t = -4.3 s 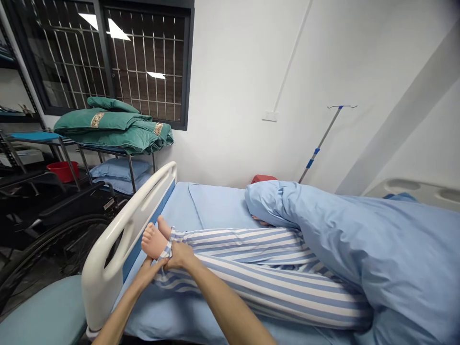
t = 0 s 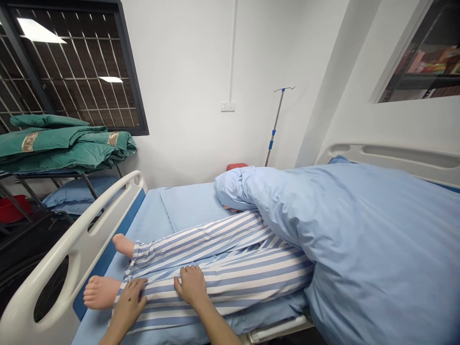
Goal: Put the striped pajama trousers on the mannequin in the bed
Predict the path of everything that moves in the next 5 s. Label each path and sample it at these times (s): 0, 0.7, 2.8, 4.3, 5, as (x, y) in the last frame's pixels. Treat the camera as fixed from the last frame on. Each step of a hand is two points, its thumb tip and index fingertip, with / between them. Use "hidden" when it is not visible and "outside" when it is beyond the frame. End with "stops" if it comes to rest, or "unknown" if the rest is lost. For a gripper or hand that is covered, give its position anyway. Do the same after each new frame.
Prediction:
blue and white striped pajama trousers: (223, 265) (226, 263) (233, 240) (238, 241) (249, 240)
patient mannequin: (262, 257) (262, 257) (260, 227) (272, 229) (270, 230)
left hand: (141, 294)/(147, 282) (129, 303)/(142, 284) (150, 227)/(153, 219) (152, 217)/(155, 213) (192, 240)/(189, 232)
right hand: (177, 277)/(182, 275) (177, 278)/(181, 276) (205, 225)/(204, 227) (204, 228)/(200, 226) (223, 213)/(221, 203)

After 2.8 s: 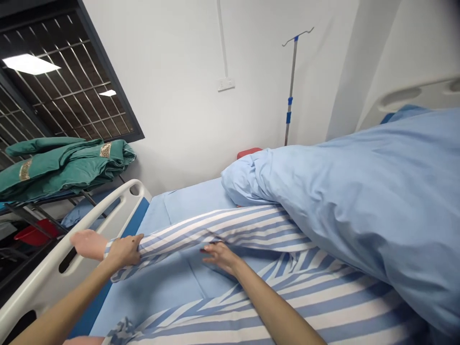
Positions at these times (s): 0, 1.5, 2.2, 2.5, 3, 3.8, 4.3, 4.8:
blue and white striped pajama trousers: (252, 264) (260, 266) (277, 263) (274, 263) (265, 268) (272, 264) (275, 263) (266, 269)
patient mannequin: (295, 257) (319, 265) (314, 255) (311, 254) (324, 267) (315, 255) (314, 253) (308, 257)
left hand: (136, 256)/(142, 241) (131, 246)/(139, 237) (196, 263)/(192, 251) (189, 265)/(188, 250) (132, 248)/(139, 237) (177, 256)/(177, 240) (193, 260)/(191, 248) (149, 259)/(153, 248)
right hand: (206, 246)/(207, 247) (205, 252)/(202, 246) (227, 230)/(225, 212) (224, 232)/(223, 213) (210, 255)/(205, 239) (227, 235)/(225, 210) (225, 236)/(223, 213) (210, 254)/(206, 230)

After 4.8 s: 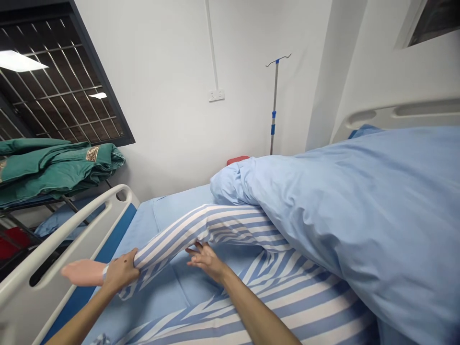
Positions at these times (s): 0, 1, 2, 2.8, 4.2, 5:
blue and white striped pajama trousers: (248, 273) (239, 282) (221, 284) (226, 298) (222, 316) (223, 304)
patient mannequin: (282, 259) (265, 260) (253, 263) (274, 283) (283, 288) (283, 280)
left hand: (132, 268)/(138, 256) (122, 285)/(132, 268) (124, 279)/(133, 269) (128, 320)/(141, 287) outside/(142, 329) outside/(165, 317)

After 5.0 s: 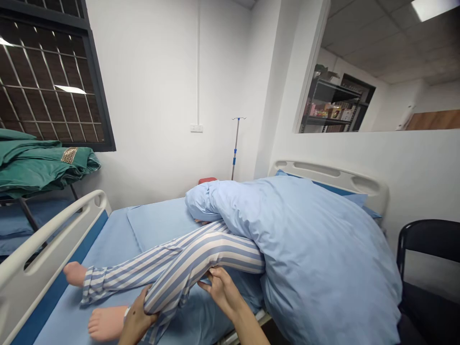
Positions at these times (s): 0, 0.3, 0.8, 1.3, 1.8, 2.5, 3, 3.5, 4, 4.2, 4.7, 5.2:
blue and white striped pajama trousers: (198, 257) (197, 261) (192, 282) (194, 273) (195, 262) (196, 268) (193, 284) (193, 279) (195, 262) (194, 263) (195, 265) (191, 283)
patient mannequin: (229, 247) (229, 249) (227, 258) (226, 255) (226, 248) (228, 251) (228, 256) (228, 258) (228, 250) (227, 249) (228, 252) (227, 257)
left hand: (154, 309)/(153, 283) (133, 315)/(143, 290) outside/(106, 315) (93, 341)/(115, 304) (152, 317)/(154, 298) (126, 320)/(137, 294) outside/(106, 319) outside/(118, 312) (148, 315)/(149, 296) (147, 318)/(150, 302) (128, 321)/(138, 297) outside/(105, 317)
right hand: (213, 269)/(213, 269) (214, 277)/(213, 276) (199, 309)/(196, 309) (207, 297)/(205, 294) (212, 271)/(212, 272) (212, 285)/(210, 282) (198, 315)/(197, 313) (210, 296)/(207, 295) (218, 268)/(216, 267) (216, 273)/(215, 271) (215, 279)/(212, 278) (201, 310)/(201, 311)

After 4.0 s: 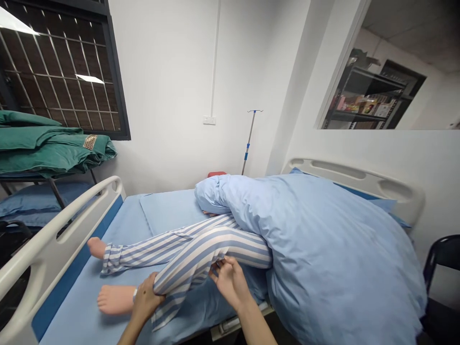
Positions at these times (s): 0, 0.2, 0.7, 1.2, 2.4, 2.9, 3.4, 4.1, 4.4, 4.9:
blue and white striped pajama trousers: (203, 249) (202, 250) (202, 252) (198, 268) (203, 252) (198, 262) (198, 265) (197, 267) (195, 266) (193, 268)
patient mannequin: (235, 241) (234, 241) (235, 243) (233, 249) (234, 242) (233, 246) (233, 246) (231, 247) (229, 246) (227, 247)
left hand: (157, 290)/(159, 274) (157, 293)/(159, 279) (141, 292)/(149, 273) (100, 312)/(122, 286) (151, 299)/(155, 279) (116, 308)/(131, 283) unknown
right hand: (226, 256)/(224, 255) (223, 261)/(222, 258) (223, 266)/(220, 264) (207, 292)/(206, 293) (224, 265)/(223, 265) (215, 281)/(214, 281) (205, 291)/(204, 293) (203, 298)/(202, 300) (204, 296)/(203, 300) (192, 305)/(192, 308)

